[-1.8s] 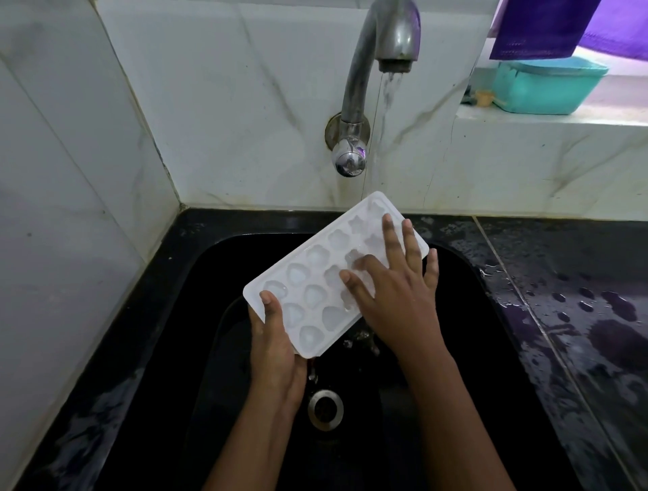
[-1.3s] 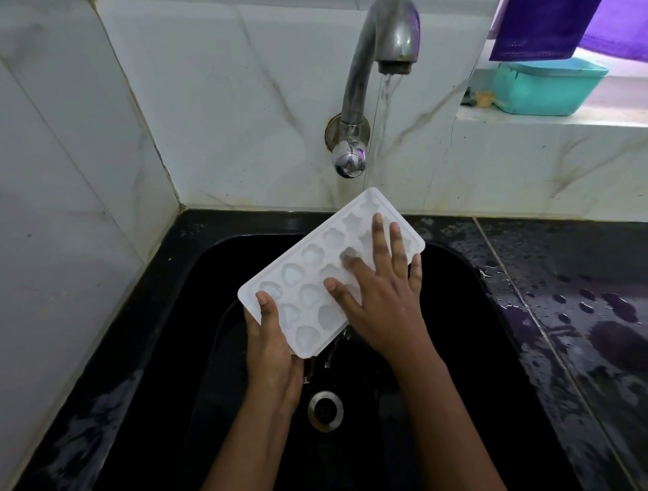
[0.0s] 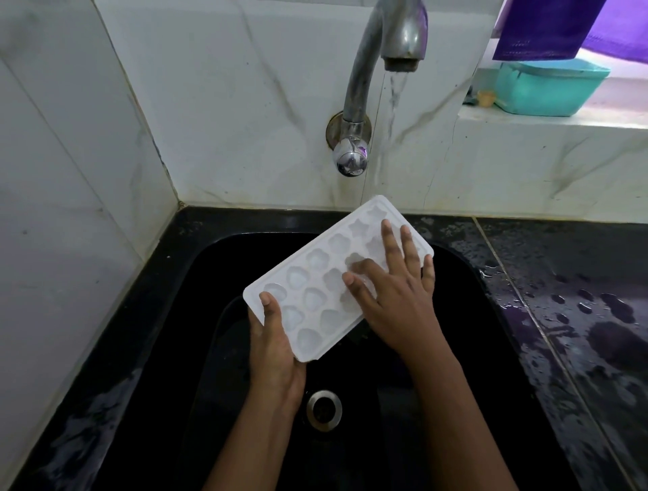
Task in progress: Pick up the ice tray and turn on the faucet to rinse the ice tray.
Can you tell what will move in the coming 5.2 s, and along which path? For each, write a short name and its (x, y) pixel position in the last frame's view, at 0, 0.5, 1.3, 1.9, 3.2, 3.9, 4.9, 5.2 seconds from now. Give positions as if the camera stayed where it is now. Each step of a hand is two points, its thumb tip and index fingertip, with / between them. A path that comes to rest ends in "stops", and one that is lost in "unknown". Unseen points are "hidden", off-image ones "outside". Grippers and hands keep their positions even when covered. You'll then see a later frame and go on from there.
white plastic ice tray: (338, 277) (335, 276) (339, 279) (320, 269) (317, 270) (319, 271) (325, 274) (353, 282)
left hand: (267, 286)/(279, 276) (266, 290)/(278, 277) (272, 291)/(281, 276) (259, 288)/(274, 278) (258, 289)/(265, 275) (261, 288)/(270, 276) (264, 289)/(271, 276) (273, 291)/(293, 281)
right hand: (348, 272)/(347, 262) (332, 281)/(339, 260) (344, 278)/(348, 267) (345, 278)/(351, 271) (336, 289)/(343, 275) (341, 287)/(344, 277) (336, 290)/(345, 278) (377, 258)/(380, 272)

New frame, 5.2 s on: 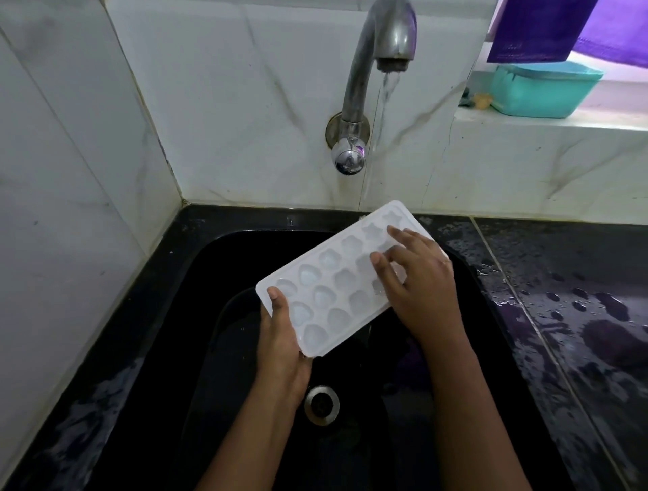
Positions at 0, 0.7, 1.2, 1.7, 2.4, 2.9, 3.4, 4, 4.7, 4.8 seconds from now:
white plastic ice tray: (350, 277) (366, 284) (375, 286) (367, 280) (368, 282) (369, 285) (372, 284) (371, 284) (348, 275) (354, 279)
left hand: (272, 284)/(292, 276) (302, 289)/(318, 280) (309, 292)/(329, 281) (308, 291)/(330, 283) (310, 291)/(326, 277) (306, 291)/(318, 276) (309, 293)/(323, 279) (306, 292)/(320, 279) (271, 290)/(322, 282) (281, 288)/(328, 283)
right hand: (373, 252)/(376, 267) (325, 281)/(335, 266) (340, 272)/(348, 267) (327, 280)/(335, 260) (327, 282)/(338, 265) (337, 277)/(345, 265) (330, 277)/(341, 260) (340, 280)/(340, 268) (334, 293)/(337, 286) (340, 288)/(346, 288)

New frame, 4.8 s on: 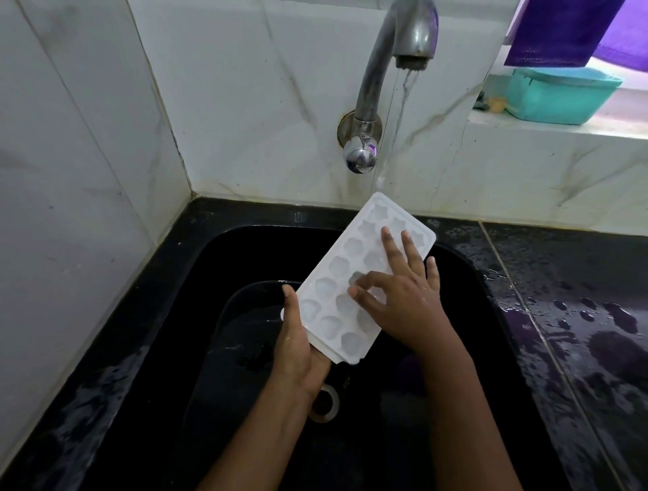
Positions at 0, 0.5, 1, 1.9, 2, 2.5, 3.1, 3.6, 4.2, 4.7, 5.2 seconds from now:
white plastic ice tray: (360, 277) (362, 282) (371, 276) (368, 269) (373, 271) (366, 271) (362, 272) (345, 266) (341, 263) (348, 266) (339, 268)
left hand: (287, 284)/(334, 281) (296, 284)/(334, 285) (302, 266)/(340, 277) (307, 264)/(329, 277) (319, 263)/(331, 278) (309, 263)/(323, 277) (301, 269)/(320, 280) (283, 269)/(308, 278) (281, 269)/(303, 277) (291, 272)/(309, 280) (284, 275)/(300, 284)
right hand: (346, 286)/(351, 286) (341, 309)/(344, 283) (357, 295)/(361, 282) (357, 290)/(357, 272) (358, 289)/(363, 272) (353, 297)/(355, 273) (348, 301)/(349, 278) (351, 303)/(355, 284) (347, 302)/(352, 283) (351, 298)/(359, 286) (347, 305)/(350, 288)

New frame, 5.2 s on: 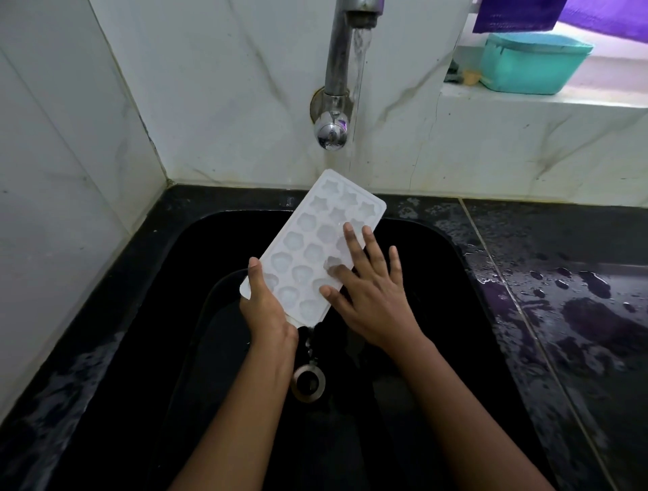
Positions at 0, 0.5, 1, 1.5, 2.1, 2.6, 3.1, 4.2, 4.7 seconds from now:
white plastic ice tray: (316, 248) (326, 252) (353, 264) (371, 256) (389, 262) (379, 262) (385, 265) (370, 260) (372, 261)
left hand: (260, 256)/(278, 266) (270, 256)/(287, 266) (281, 250)/(310, 269) (286, 260)/(311, 253) (309, 266)/(318, 252) (303, 264)/(311, 249) (307, 263)/(315, 248) (291, 256)/(299, 240) (296, 256)/(302, 239)
right hand: (322, 282)/(328, 268) (328, 278)/(337, 273) (377, 252)/(414, 217) (414, 246)/(445, 240) (352, 258)/(352, 257) (323, 265)/(331, 255) (328, 253)/(336, 254) (323, 255)/(324, 244) (322, 252)/(323, 244)

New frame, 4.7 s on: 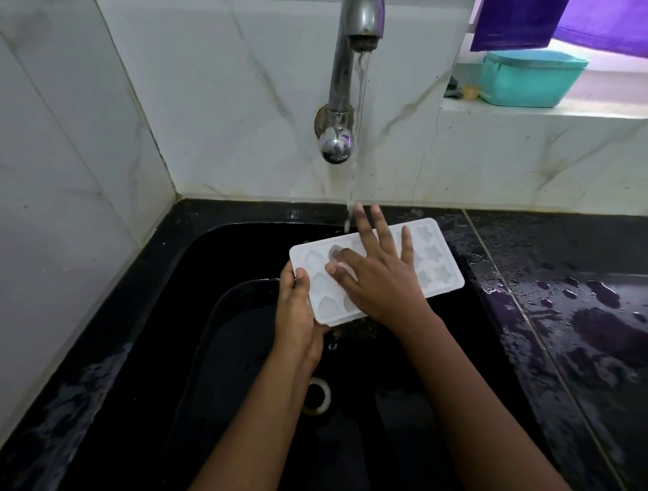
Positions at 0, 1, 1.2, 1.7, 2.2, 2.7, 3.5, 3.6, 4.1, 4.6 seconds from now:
white plastic ice tray: (377, 271) (373, 268) (370, 270) (362, 263) (362, 268) (366, 265) (358, 265) (359, 265) (350, 262) (346, 261)
left hand: (301, 267)/(308, 250) (301, 274)/(304, 257) (299, 276)/(302, 259) (293, 273)/(296, 255) (293, 274)/(298, 256) (296, 274)/(298, 256) (287, 275)/(290, 257) (286, 278)/(289, 260) (285, 278)/(288, 261) (279, 279)/(279, 260)
right hand: (328, 263)/(328, 255) (349, 282)/(342, 281) (339, 289)/(334, 285) (320, 295)/(325, 273) (328, 286)/(329, 281) (319, 290)/(330, 280) (322, 296)/(329, 281) (315, 291)/(326, 280) (335, 303)/(329, 299) (333, 308)/(324, 301)

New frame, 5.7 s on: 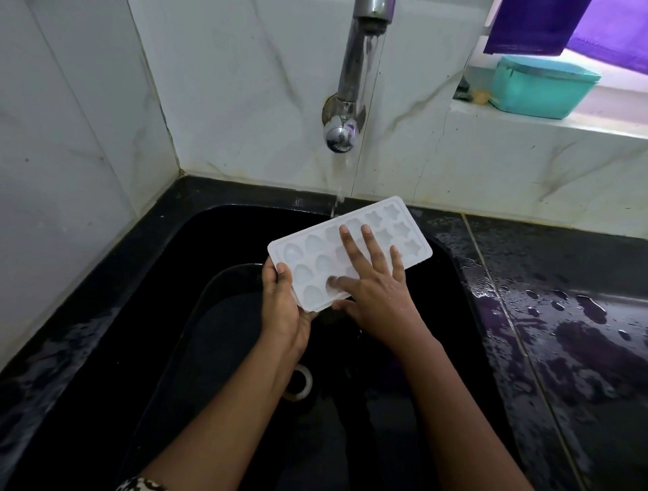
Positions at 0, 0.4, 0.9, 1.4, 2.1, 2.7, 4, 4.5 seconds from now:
white plastic ice tray: (349, 254) (350, 257) (346, 254) (379, 269) (399, 273) (400, 259) (398, 264) (391, 262)
left hand: (281, 261)/(285, 244) (282, 262)/(286, 244) (276, 261)/(283, 244) (302, 269)/(311, 257) (320, 268)/(331, 255) (321, 252)/(332, 238) (320, 254)/(329, 241) (315, 254)/(324, 242)
right hand: (330, 303)/(330, 292) (335, 303)/(340, 293) (328, 302)/(324, 292) (357, 263)/(354, 256) (331, 273)/(325, 265) (335, 257)/(326, 245) (330, 253)/(326, 246) (322, 258)/(314, 248)

